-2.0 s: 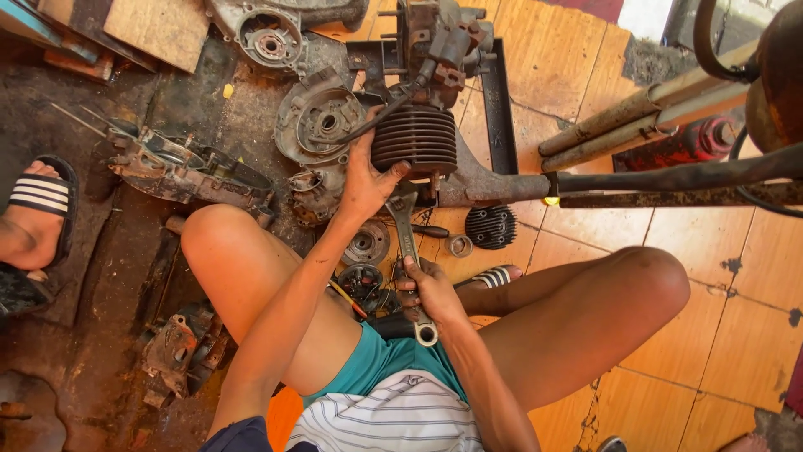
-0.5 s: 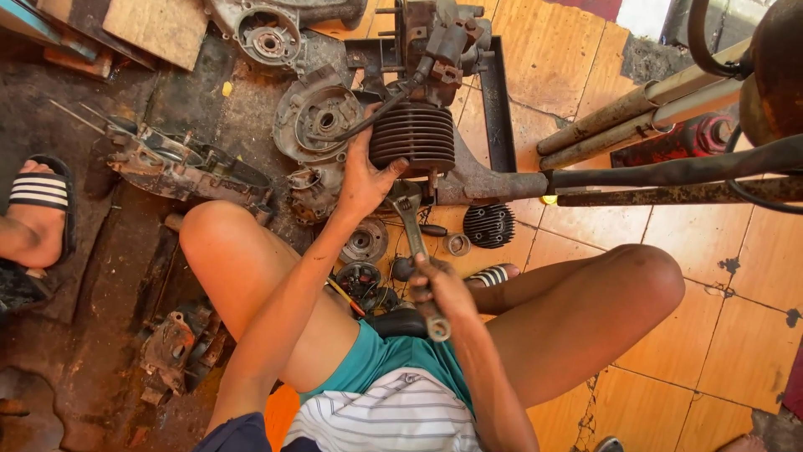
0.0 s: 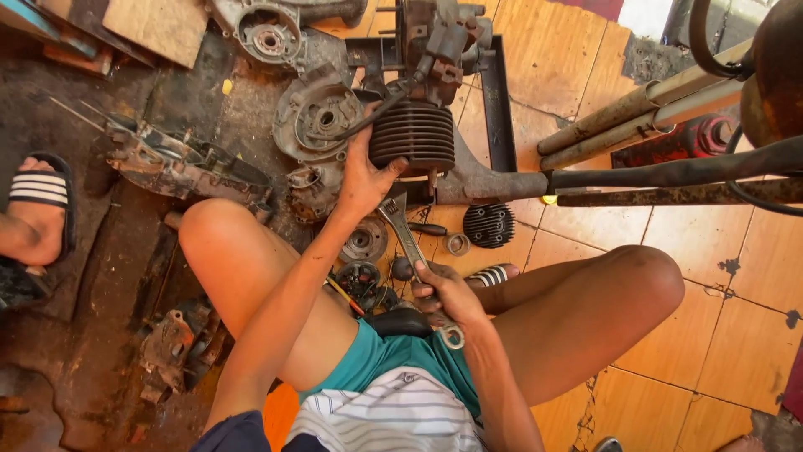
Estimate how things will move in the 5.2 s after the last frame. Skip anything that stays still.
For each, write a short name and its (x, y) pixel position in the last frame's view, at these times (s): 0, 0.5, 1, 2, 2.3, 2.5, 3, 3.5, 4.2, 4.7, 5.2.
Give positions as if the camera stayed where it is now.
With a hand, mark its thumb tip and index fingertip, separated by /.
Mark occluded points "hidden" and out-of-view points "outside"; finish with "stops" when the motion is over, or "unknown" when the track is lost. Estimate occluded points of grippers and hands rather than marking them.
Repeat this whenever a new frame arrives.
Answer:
adjustable wrench: (415, 260) (418, 257) (422, 263) (417, 266) (443, 304) (441, 303) (406, 243) (393, 235) (403, 241) stops
left hand: (428, 156)/(388, 97) (427, 152)/(389, 95) (426, 153)/(389, 98) (427, 153)/(391, 97) (413, 154)/(394, 107) (418, 152)/(382, 97) (417, 152)/(369, 96) (416, 152)/(369, 106) (410, 149)/(366, 111) (408, 152)/(374, 127) (407, 156)/(373, 136)
right hand: (414, 260)/(407, 273) (413, 256)/(412, 265) (420, 255)/(415, 272) (411, 261)/(402, 276) (440, 311)/(451, 328) (433, 303)/(432, 322) (404, 240)/(397, 253) (381, 239)/(389, 241) (403, 250)/(402, 236) (401, 280)/(403, 254) (402, 274)/(416, 245)

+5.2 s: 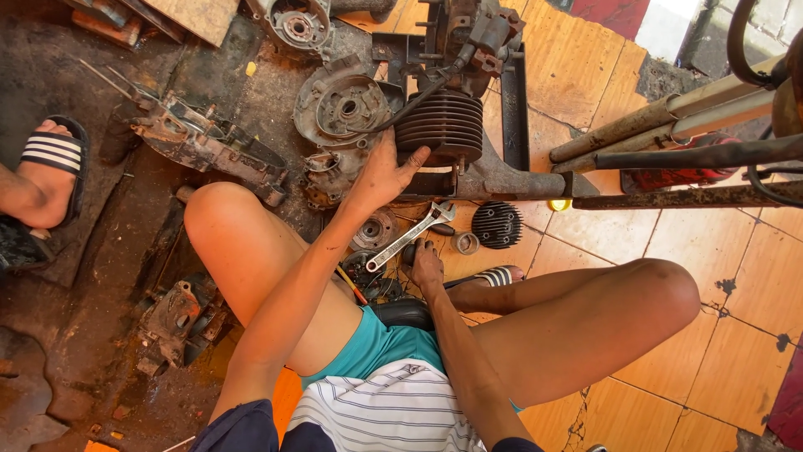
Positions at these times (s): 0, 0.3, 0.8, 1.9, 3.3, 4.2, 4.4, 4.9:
metal piston: (410, 254) (416, 249) (429, 240) (442, 182) (436, 161) hidden hidden hidden
left hand: (433, 146)/(399, 126) (426, 156)/(394, 139) (426, 161)/(396, 149) (447, 188)/(429, 173) (431, 178)/(416, 163) (432, 162)/(391, 113) (434, 160)/(404, 104) (429, 179)/(424, 89)
right hand: (406, 269)/(423, 241) (408, 256)/(426, 241) (446, 226)/(447, 227) (439, 216)/(462, 184) (433, 170)/(465, 164) (443, 160)/(484, 157) (440, 157)/(490, 115) (432, 162)/(476, 94)

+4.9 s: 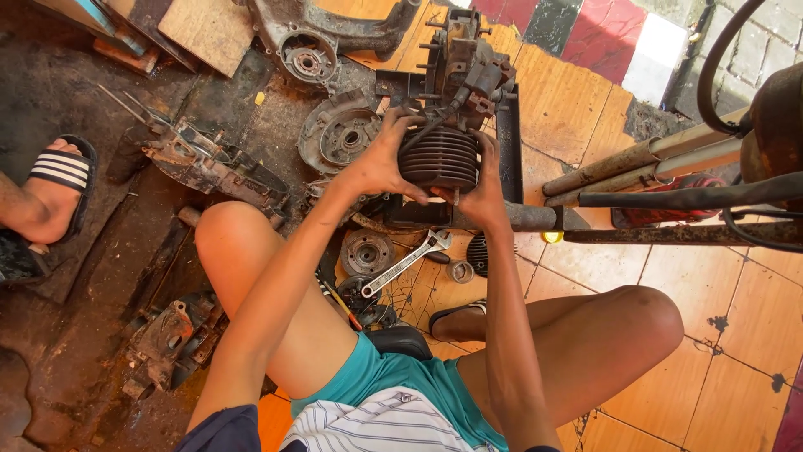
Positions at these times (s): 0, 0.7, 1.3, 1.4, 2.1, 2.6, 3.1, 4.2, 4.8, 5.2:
left hand: (425, 207)/(422, 124) (443, 73)/(432, 97) (443, 184)/(415, 115) (435, 206)/(411, 122) (426, 204)/(412, 126) (407, 108)/(412, 99) (424, 103)/(420, 125) (421, 115)/(434, 121) (457, 109)/(438, 144) (464, 119)/(432, 157)
right hand: (429, 191)/(471, 130) (429, 185)/(489, 142) (430, 188)/(486, 143) (432, 188)/(486, 139) (432, 185)/(478, 128) (431, 185)/(482, 129) (430, 183)/(488, 126) (424, 181)/(484, 130) (424, 185)/(483, 133) (415, 189)/(486, 152)

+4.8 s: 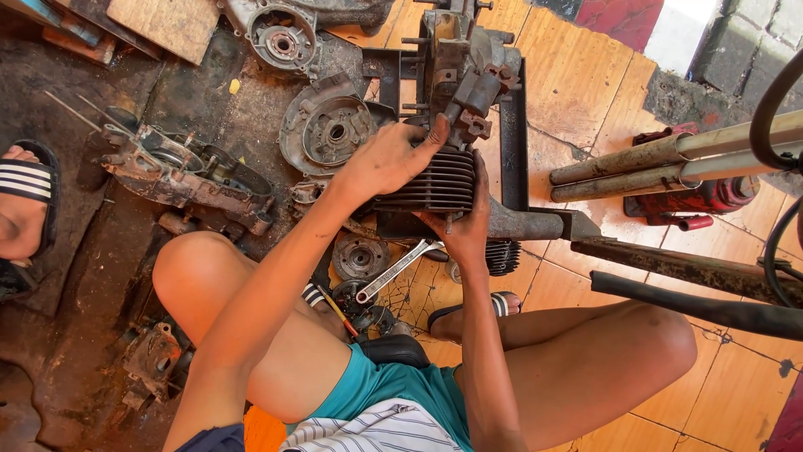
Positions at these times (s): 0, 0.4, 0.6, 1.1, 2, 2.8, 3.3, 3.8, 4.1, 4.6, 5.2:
finned grey cylinder head: (360, 257) (360, 257) (360, 257) (360, 257) (360, 257) (360, 250) (355, 293) (404, 309) (410, 296) (422, 286) (420, 286)
left hand: (445, 136)/(427, 162) (456, 139)/(422, 173) (460, 140)/(420, 173) (465, 135)/(429, 170) (407, 221)/(395, 146) (420, 233)/(394, 152) (396, 236)/(357, 168) (372, 312)/(368, 268) (414, 335)/(387, 255) (417, 326)/(388, 253) (404, 314)/(391, 235)
right hand: (412, 212)/(480, 151) (403, 215)/(482, 173) (408, 212)/(480, 170) (409, 218)/(486, 183) (369, 269)/(393, 244) (364, 264)/(374, 237) (371, 306)/(363, 280) (419, 359)/(405, 358) (424, 334)/(430, 324) (423, 328)/(481, 259) (419, 307)/(445, 282)

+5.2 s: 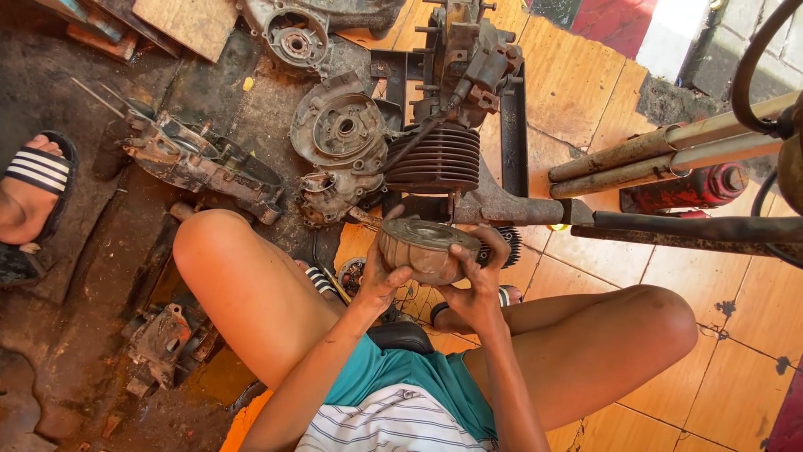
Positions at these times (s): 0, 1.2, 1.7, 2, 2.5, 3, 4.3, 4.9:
finned grey cylinder head: (427, 250) (428, 241) (422, 237) (424, 226) (425, 222) (422, 221) (430, 221) (428, 217)
left hand: (412, 274)/(399, 207) (407, 257)/(396, 208) (383, 240)/(402, 228) (387, 227)/(402, 211) (388, 224)/(394, 213) (397, 218)/(416, 204) (422, 224)/(402, 207) (423, 223)/(391, 208)
right hand: (425, 276)/(451, 244) (412, 281)/(481, 216) (408, 268)/(476, 212) (414, 253)/(479, 206) (421, 249)/(479, 203) (419, 248)/(481, 199) (418, 253)/(482, 203) (419, 253)/(483, 196)

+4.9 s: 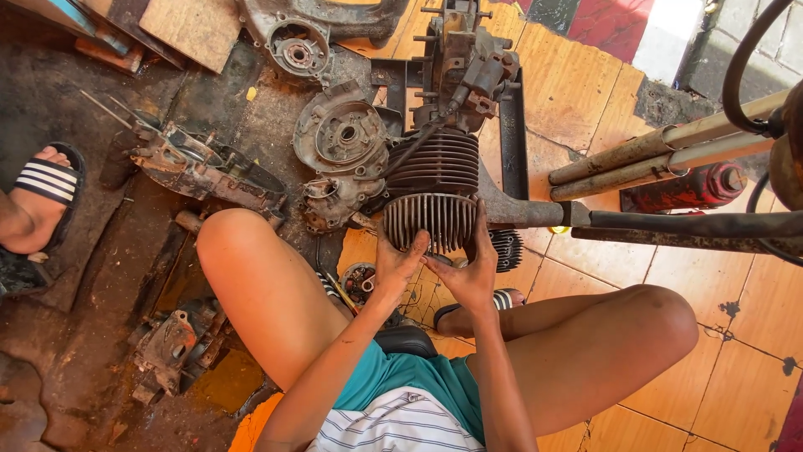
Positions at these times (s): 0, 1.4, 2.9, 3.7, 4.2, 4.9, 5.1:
left hand: (425, 228)/(394, 214) (410, 232)/(389, 231) (422, 215)/(404, 216) (432, 213)/(391, 156) (431, 208)/(392, 157) stops
right hand: (422, 257)/(484, 200) (452, 253)/(485, 213) (498, 229)/(513, 206) (471, 204)/(491, 155) (467, 204)/(495, 154) (469, 196)/(487, 144) (455, 214)/(484, 156)

